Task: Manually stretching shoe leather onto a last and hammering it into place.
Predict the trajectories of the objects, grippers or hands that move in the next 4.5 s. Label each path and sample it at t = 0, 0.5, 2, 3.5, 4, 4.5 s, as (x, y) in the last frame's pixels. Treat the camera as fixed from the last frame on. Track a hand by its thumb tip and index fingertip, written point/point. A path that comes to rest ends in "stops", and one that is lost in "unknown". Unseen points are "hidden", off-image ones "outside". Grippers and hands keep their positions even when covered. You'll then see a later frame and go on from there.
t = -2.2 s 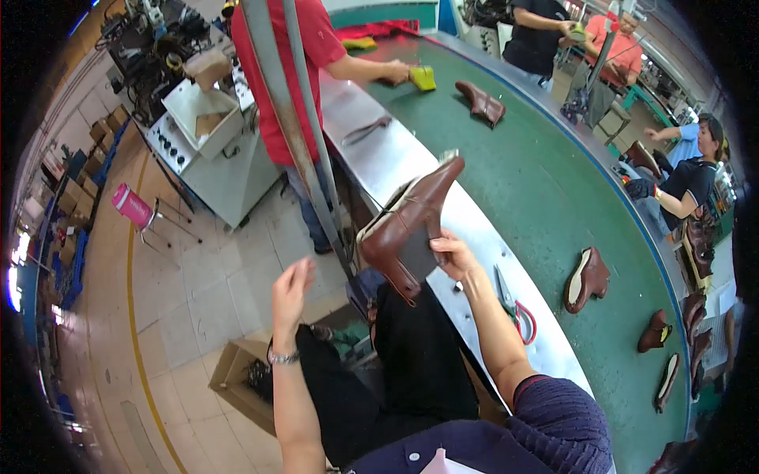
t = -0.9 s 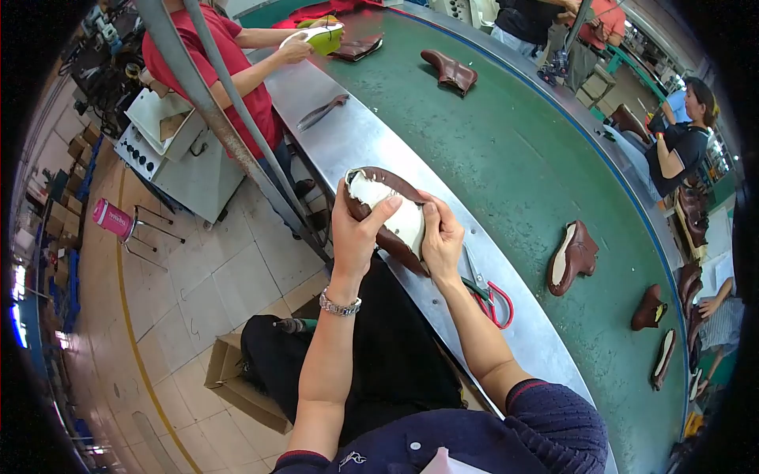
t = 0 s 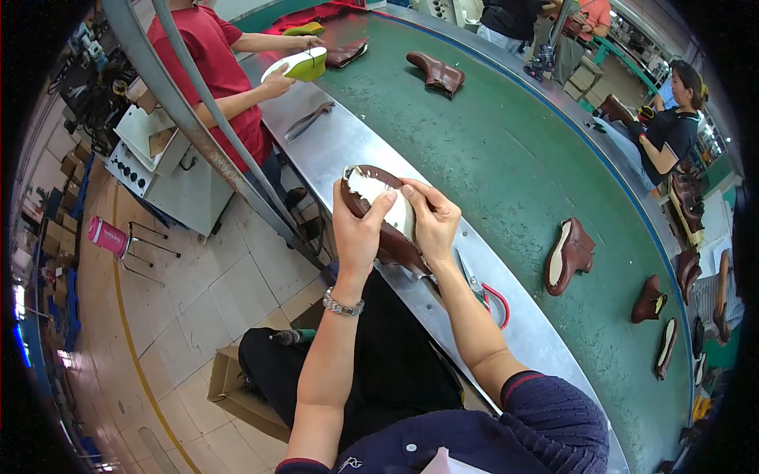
brown leather boot on last: (384, 217) (394, 215) (373, 215) (394, 217) (397, 211) (404, 198)
green-handled lasting pliers: (435, 283) (435, 283) (445, 283) (435, 235) (438, 226) (452, 213)
left hand: (390, 192)/(371, 179) (397, 187)/(381, 173) (359, 180)/(348, 170) (397, 189)/(388, 176) (402, 182)/(392, 169) (422, 181)/(403, 166)
right hand: (405, 190)/(405, 180) (412, 192)/(410, 177) (447, 297)/(455, 273) (430, 260)/(442, 203) (429, 252)/(443, 194) (462, 201)/(446, 180)

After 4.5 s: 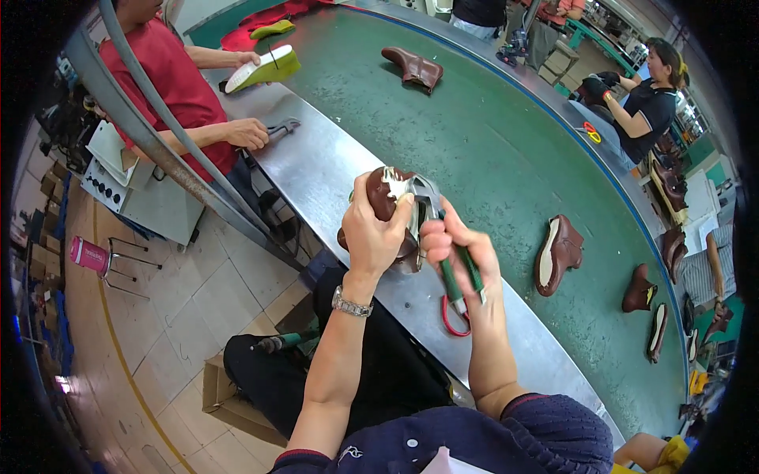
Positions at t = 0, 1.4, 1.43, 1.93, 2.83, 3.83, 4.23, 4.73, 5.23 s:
brown leather boot on last: (389, 213) (372, 222) (371, 223) (374, 222) (378, 218) (380, 207) (375, 204) (368, 210) (379, 217)
green-handled lasting pliers: (442, 233) (418, 231) (414, 230) (405, 225) (413, 218) (412, 174) (488, 106) (407, 206) (418, 193)
left hand: (408, 195)/(386, 178) (370, 198)/(354, 179) (367, 197)/(352, 179) (378, 198)/(360, 178) (379, 192)/(364, 175) (399, 178)/(382, 156) (376, 173)/(365, 155) (370, 185)/(357, 165) (381, 194)/(366, 174)
right hand: (451, 214)/(432, 189) (412, 246)/(416, 191) (408, 254)/(414, 192) (412, 256)/(407, 191) (409, 254)/(414, 191) (372, 142)/(385, 154) (487, 83)/(469, 105) (413, 227)/(419, 207) (452, 207)/(440, 190)

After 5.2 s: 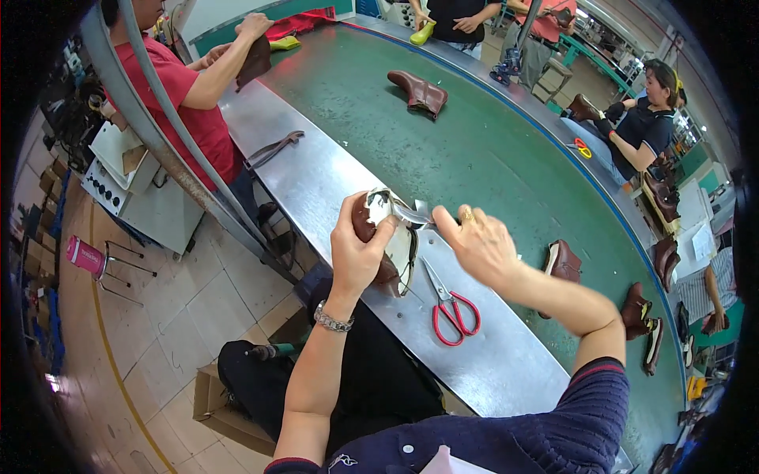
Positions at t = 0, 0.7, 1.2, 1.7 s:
green-handled lasting pliers: (429, 219) (429, 230) (430, 249) (418, 250)
left hand: (390, 218)/(375, 198) (372, 216)/(362, 191) (383, 240)/(373, 200) (383, 235)/(370, 194)
right hand: (457, 231)/(445, 215) (436, 257)/(434, 234) (416, 258)/(408, 264) (403, 244)/(391, 252)

